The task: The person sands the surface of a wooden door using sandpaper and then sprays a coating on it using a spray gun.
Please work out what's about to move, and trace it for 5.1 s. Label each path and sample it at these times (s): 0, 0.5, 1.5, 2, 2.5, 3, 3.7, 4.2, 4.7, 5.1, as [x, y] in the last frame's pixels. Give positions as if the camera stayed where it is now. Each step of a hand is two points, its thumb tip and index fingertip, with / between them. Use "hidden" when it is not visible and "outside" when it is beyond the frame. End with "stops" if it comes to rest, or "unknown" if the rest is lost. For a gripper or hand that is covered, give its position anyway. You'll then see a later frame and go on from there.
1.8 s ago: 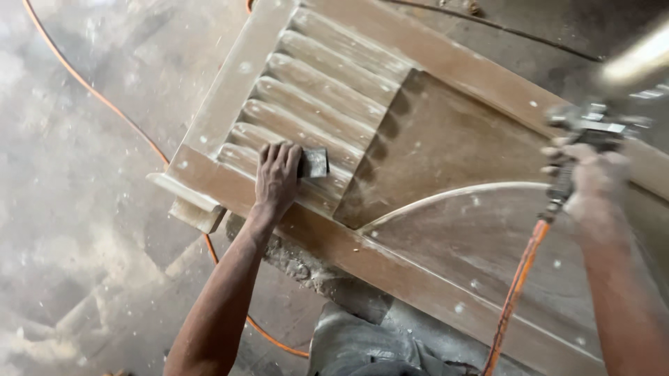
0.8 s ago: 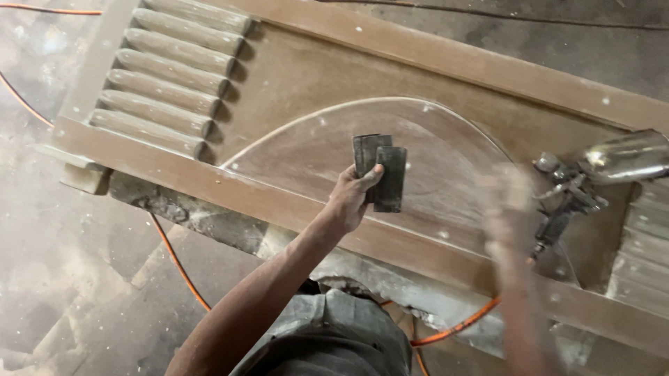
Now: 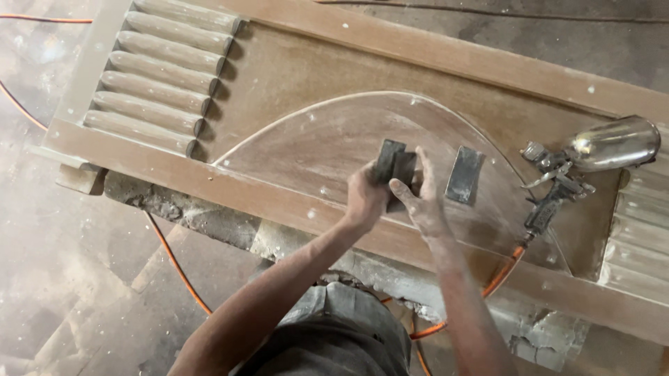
dark flat scraper blade: [395, 171] [416, 182] [181, 145] [187, 137] [191, 134] [182, 133] [187, 130] stops
gray flat scraper blade: [389, 160] [386, 170] [336, 172] stops
left hand: [399, 181]/[398, 170] [374, 175]/[355, 143] [131, 130]/[133, 133] [130, 128]/[135, 135] [142, 131]/[146, 137] [149, 130]/[142, 131] [148, 129]/[153, 138] stops
right hand: [396, 184]/[429, 151] [407, 155]/[414, 151] [183, 153]/[178, 127] [180, 147]/[187, 135] [173, 137]/[173, 129] [174, 131]/[173, 125] [178, 131]/[178, 125] [169, 132]/[170, 130] [181, 133]/[180, 129] [177, 130]/[177, 128]

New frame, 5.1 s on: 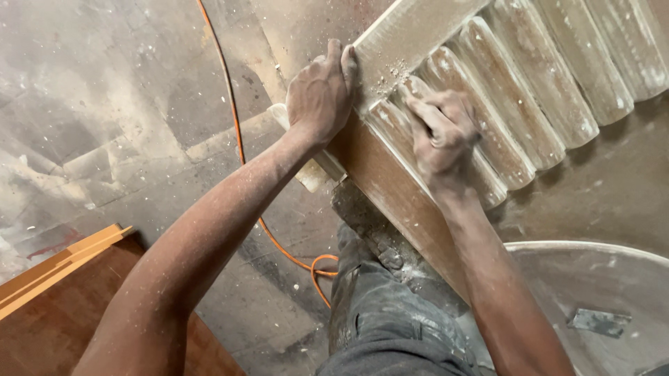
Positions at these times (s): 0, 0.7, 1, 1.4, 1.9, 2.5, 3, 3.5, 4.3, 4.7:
dark flat scraper blade: [426, 123] [412, 114] [407, 114] [417, 114] [413, 99] [398, 97] [448, 101] [436, 92] [450, 81] [439, 90]
left hand: [350, 64]/[336, 56] [350, 62]/[338, 66] [347, 62]/[337, 68] [350, 60]/[337, 60] [344, 62]/[333, 63] [346, 58]/[337, 65] [340, 56]/[332, 63] [373, 34]/[364, 44] [371, 29]/[364, 38] [373, 22]/[366, 25]
right hand: [403, 106]/[406, 102] [394, 105]/[395, 95] [398, 107]/[402, 95] [411, 103]/[422, 86] [398, 97]/[414, 87] [394, 105]/[396, 102] [436, 105]/[458, 71] [418, 89]/[422, 74] [437, 73]/[442, 64] [420, 77]/[421, 68]

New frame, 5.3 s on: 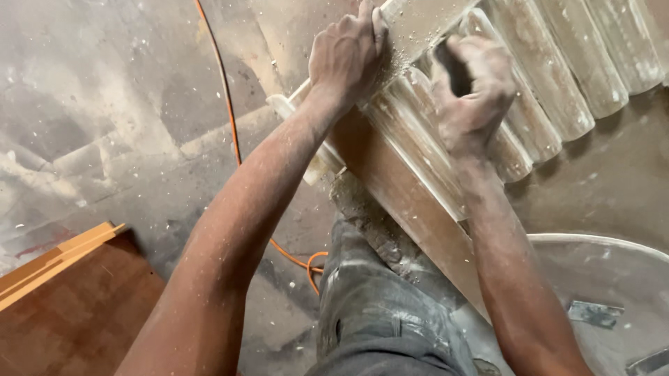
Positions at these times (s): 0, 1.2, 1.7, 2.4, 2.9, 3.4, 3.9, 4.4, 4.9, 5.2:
dark flat scraper blade: [453, 69] [443, 53] [437, 59] [436, 45] [434, 64] [429, 49] [436, 55] [440, 62] [444, 63] [445, 57]
left hand: [377, 19]/[365, 20] [370, 6]/[357, 2] [371, 3]/[360, 13] outside/[359, 0] outside/[358, 3] outside/[355, 2] outside/[358, 13] outside/[359, 18] outside/[357, 12] outside/[358, 8]
right hand: [445, 65]/[456, 49] [432, 51]/[449, 24] [427, 50]/[431, 36] [422, 37]/[425, 39] [431, 68]/[439, 35] [419, 47]/[424, 44] [418, 46]/[423, 37] [417, 60]/[421, 53] [423, 64]/[429, 57] [425, 44]/[427, 30]

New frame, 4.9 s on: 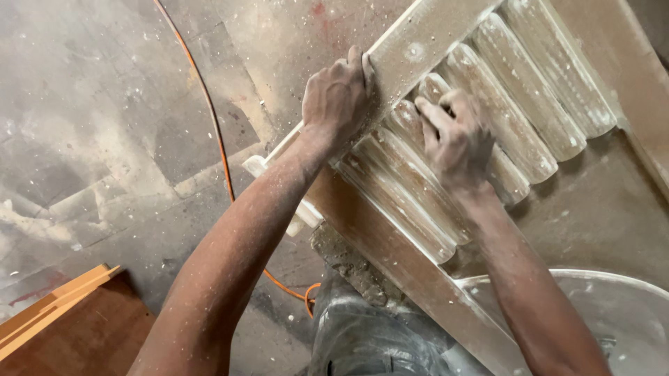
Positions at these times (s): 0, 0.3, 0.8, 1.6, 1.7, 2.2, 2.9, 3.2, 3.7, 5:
dark flat scraper blade: [439, 113] [439, 110] [427, 103] [436, 109] [427, 112] [444, 94] [466, 98] [448, 84] [448, 89] [460, 68]
left hand: [364, 58]/[357, 66] [364, 55]/[358, 62] [365, 57]/[357, 66] [361, 55]/[353, 67] [361, 54]/[353, 67] [357, 58]/[348, 68] [391, 35]/[380, 43] [392, 38]/[380, 48] [389, 38]/[378, 50] [384, 37]/[374, 50]
right hand: [420, 114]/[425, 108] [420, 98]/[422, 86] [415, 103]/[424, 81] [426, 100]/[436, 86] [417, 104]/[423, 93] [427, 95]/[441, 79] [457, 89]/[466, 74] [441, 86]/[447, 73] [440, 83]/[446, 71] [456, 57]/[461, 50]

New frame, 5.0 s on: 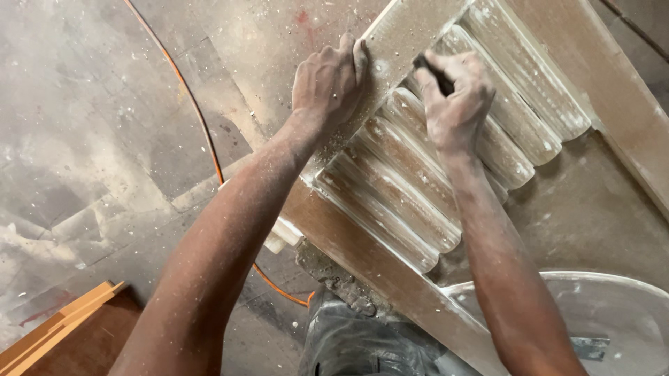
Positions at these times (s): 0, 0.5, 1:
right hand: [431, 65]/[436, 57] [420, 79]/[428, 67] [430, 68]/[438, 63]

